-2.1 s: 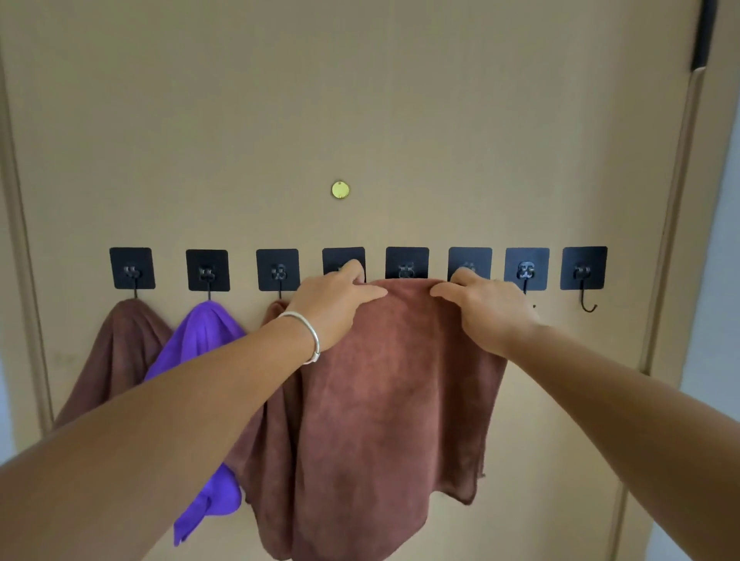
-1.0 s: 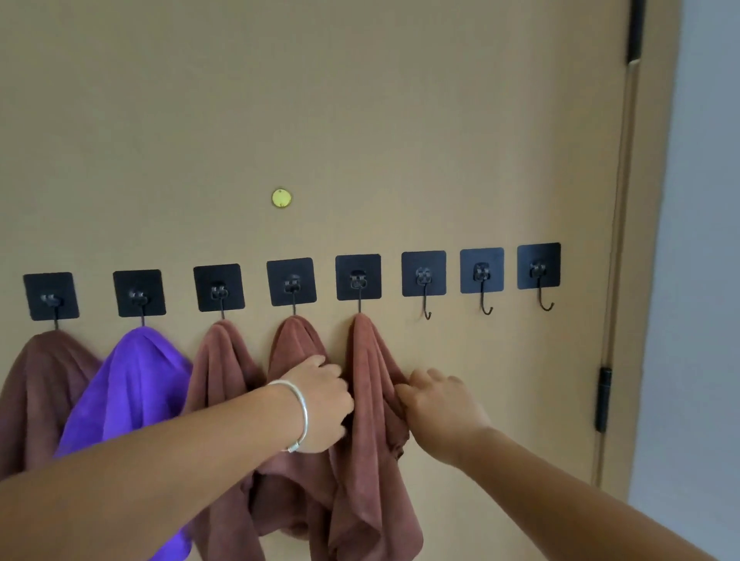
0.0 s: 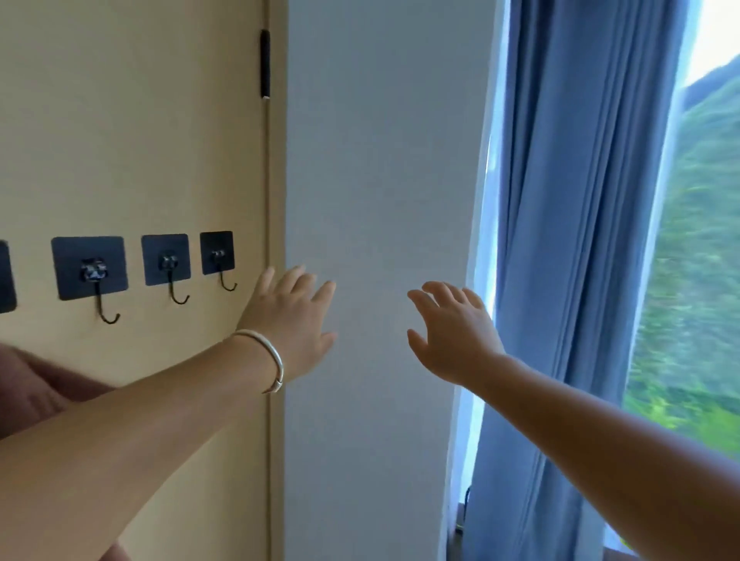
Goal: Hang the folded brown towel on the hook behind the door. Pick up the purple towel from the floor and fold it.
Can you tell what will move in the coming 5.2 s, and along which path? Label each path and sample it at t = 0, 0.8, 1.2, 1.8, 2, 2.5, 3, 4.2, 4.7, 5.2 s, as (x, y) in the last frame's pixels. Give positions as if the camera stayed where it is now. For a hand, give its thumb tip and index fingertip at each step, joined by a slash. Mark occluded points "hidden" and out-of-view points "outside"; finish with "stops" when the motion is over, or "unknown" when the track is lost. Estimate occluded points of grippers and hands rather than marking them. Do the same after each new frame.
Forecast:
left hand: (340, 324)/(333, 270) outside unknown
right hand: (408, 330)/(412, 293) outside unknown

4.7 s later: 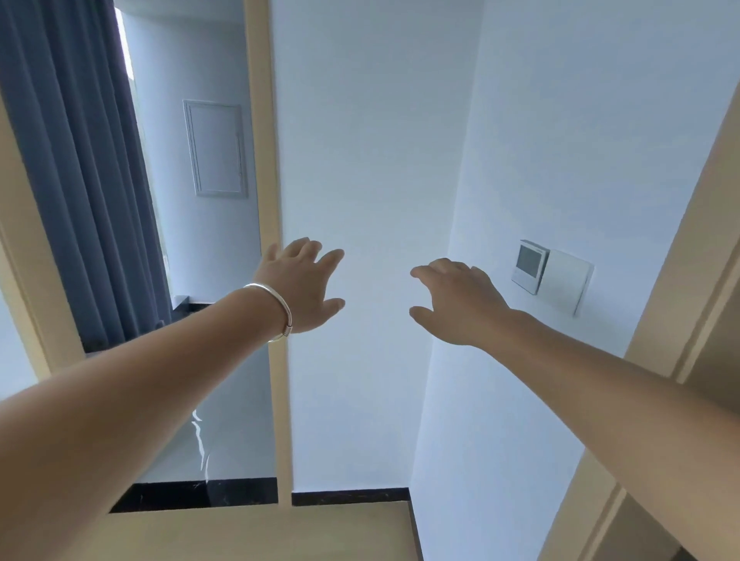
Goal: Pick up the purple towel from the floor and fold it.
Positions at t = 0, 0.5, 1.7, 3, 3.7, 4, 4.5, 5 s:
left hand: (344, 295)/(339, 244) (290, 279)/(285, 246) outside outside outside outside outside outside
right hand: (413, 305)/(413, 268) (340, 276)/(342, 255) (19, 310)/outside outside outside outside outside outside

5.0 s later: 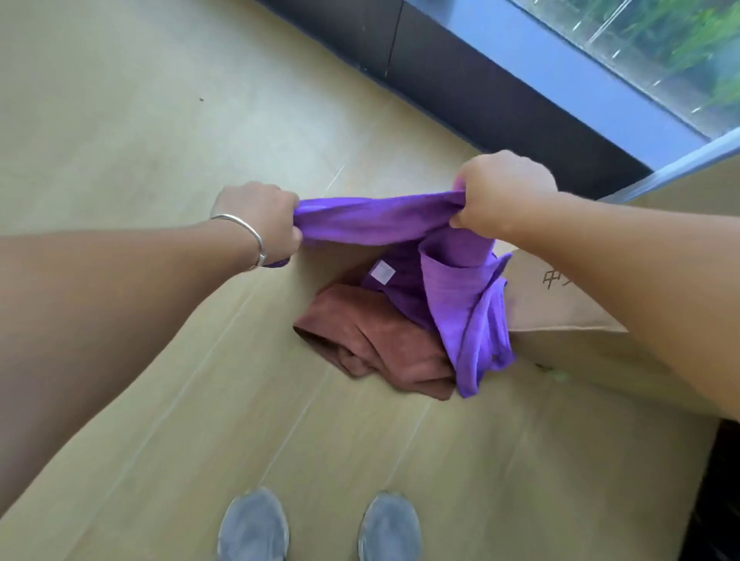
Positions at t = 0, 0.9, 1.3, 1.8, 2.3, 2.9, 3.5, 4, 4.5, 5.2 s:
purple towel: (393, 220) outside outside (46, 408) (46, 408) (82, 414) outside outside hidden hidden

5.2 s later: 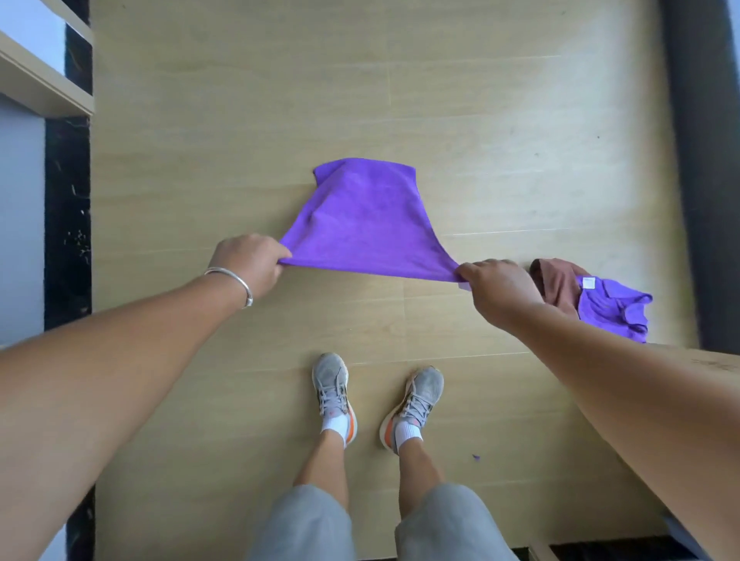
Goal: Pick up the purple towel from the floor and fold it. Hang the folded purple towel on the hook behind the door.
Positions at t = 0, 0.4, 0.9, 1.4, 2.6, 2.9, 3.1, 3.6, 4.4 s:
purple towel: (365, 226) (351, 253) (358, 255) (360, 253) (361, 199) (361, 199) (362, 197) (367, 200) (389, 43)
left hand: (279, 261)/(283, 262) (290, 293)/(292, 296) (315, 198)/(316, 198) (321, 189)/(316, 190) (344, 248)/(340, 224) (329, 243)/(334, 233) (330, 233)/(339, 223) (316, 220)/(323, 216) outside
right hand: (472, 279)/(465, 281) (436, 304)/(425, 303) (413, 212)/(414, 203) (409, 200)/(417, 194) (385, 251)/(380, 227) (395, 244)/(385, 230) (398, 238)/(389, 232) (418, 215)/(412, 219) outside

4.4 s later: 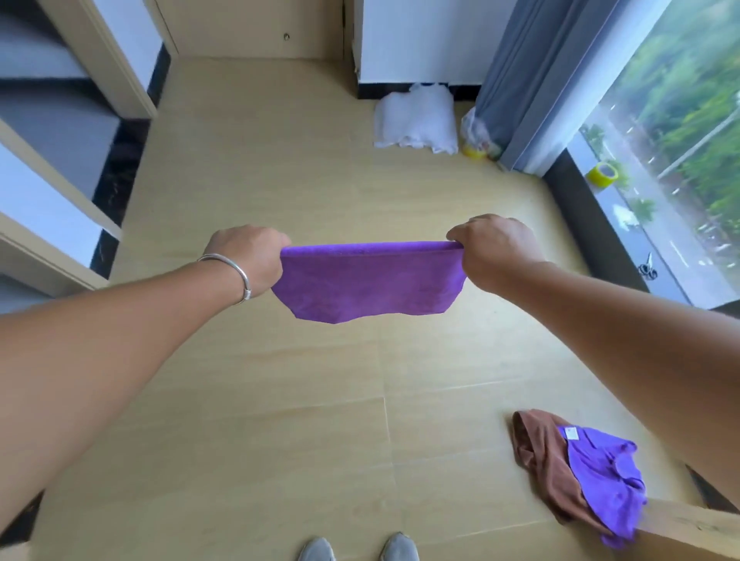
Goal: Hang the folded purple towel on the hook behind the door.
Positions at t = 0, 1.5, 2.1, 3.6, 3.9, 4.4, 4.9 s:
purple towel: (368, 280) hidden hidden hidden outside outside outside

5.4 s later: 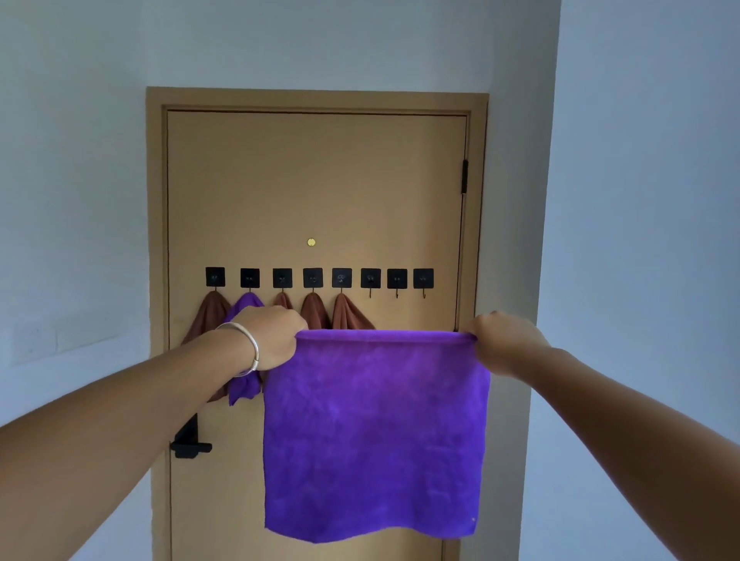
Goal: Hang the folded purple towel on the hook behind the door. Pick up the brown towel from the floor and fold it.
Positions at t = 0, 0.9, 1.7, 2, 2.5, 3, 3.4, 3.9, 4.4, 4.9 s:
purple towel: (375, 434) (338, 339) (361, 338) (363, 332) (367, 348) (376, 345) (366, 343) (366, 343) hidden hidden
left hand: (283, 330)/(287, 349) (309, 304)/(321, 307) (339, 300)/(354, 297) (343, 297)/(356, 284) (361, 316)/(364, 318) (364, 336)/(358, 322) (375, 299)/(375, 274) (406, 314)/(410, 281) (429, 394)/(461, 347) outside
right hand: (486, 332)/(471, 348) (413, 309)/(395, 313) (398, 305)/(377, 296) (393, 298)/(380, 288) (380, 318)/(377, 302) (383, 330)/(380, 314) (403, 309)/(408, 293) (424, 316)/(443, 290) (440, 398)/(480, 362) unknown

